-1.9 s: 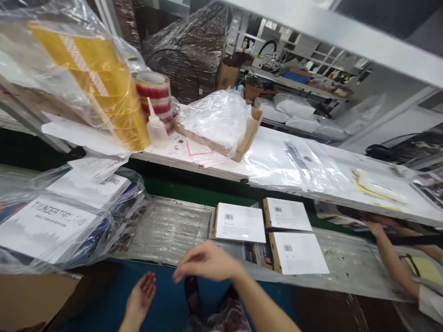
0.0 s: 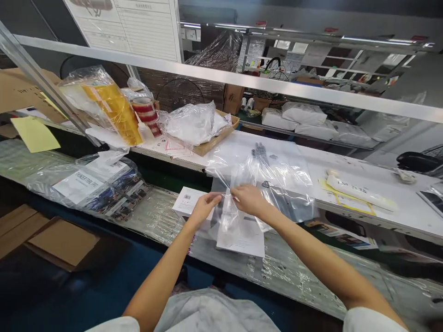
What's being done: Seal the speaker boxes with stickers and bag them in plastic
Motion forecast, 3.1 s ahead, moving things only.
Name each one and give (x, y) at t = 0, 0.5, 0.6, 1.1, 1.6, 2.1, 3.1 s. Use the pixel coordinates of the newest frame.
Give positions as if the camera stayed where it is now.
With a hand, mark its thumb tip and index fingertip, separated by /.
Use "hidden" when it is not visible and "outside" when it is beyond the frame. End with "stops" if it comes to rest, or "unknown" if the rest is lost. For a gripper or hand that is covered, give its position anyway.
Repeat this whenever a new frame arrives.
clear plastic bag: (256, 189) (182, 242) (159, 258) (229, 301) outside (265, 299) (238, 291)
right hand: (234, 198)/(233, 198) (256, 209)/(256, 205) (253, 210)/(257, 210) (233, 230)/(233, 235) (317, 263)/(321, 269) (324, 284)/(315, 288) (259, 222)/(257, 233)

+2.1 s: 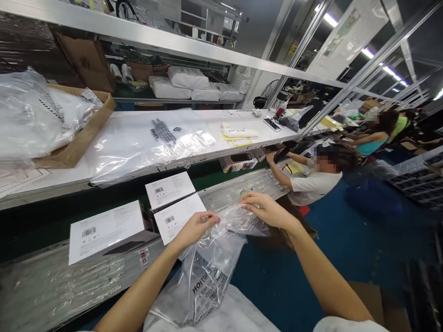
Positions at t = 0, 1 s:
clear plastic bag: (218, 244) (185, 267)
left hand: (223, 217)/(224, 223) (136, 264)/(135, 268)
right hand: (240, 204)/(238, 210) (182, 199)/(188, 207)

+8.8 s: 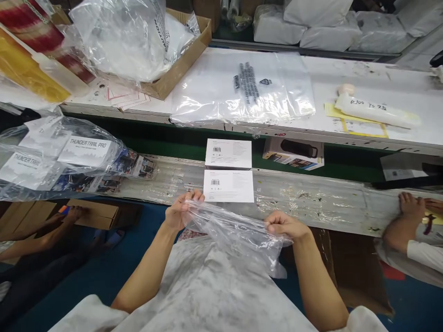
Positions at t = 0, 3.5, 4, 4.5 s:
white-topped speaker box: (229, 186) (136, 204) (75, 189) (79, 180)
clear plastic bag: (235, 235) (140, 198) (69, 195) (82, 183)
left hand: (186, 203)/(182, 208) (89, 207)/(106, 201) (104, 194)/(111, 191) unknown

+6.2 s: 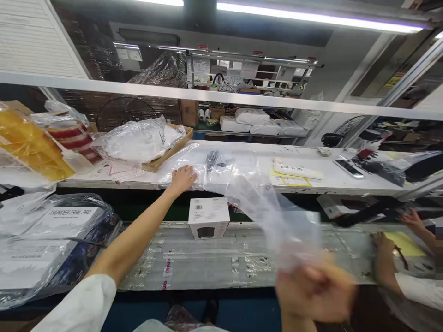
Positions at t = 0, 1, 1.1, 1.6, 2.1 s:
clear plastic bag: hidden (240, 282) (241, 263) (226, 255) (222, 274)
left hand: (195, 174)/(193, 167) (220, 246)/(213, 245) (215, 239)/(210, 239) (207, 253)/(198, 265) (193, 274)/(182, 296)

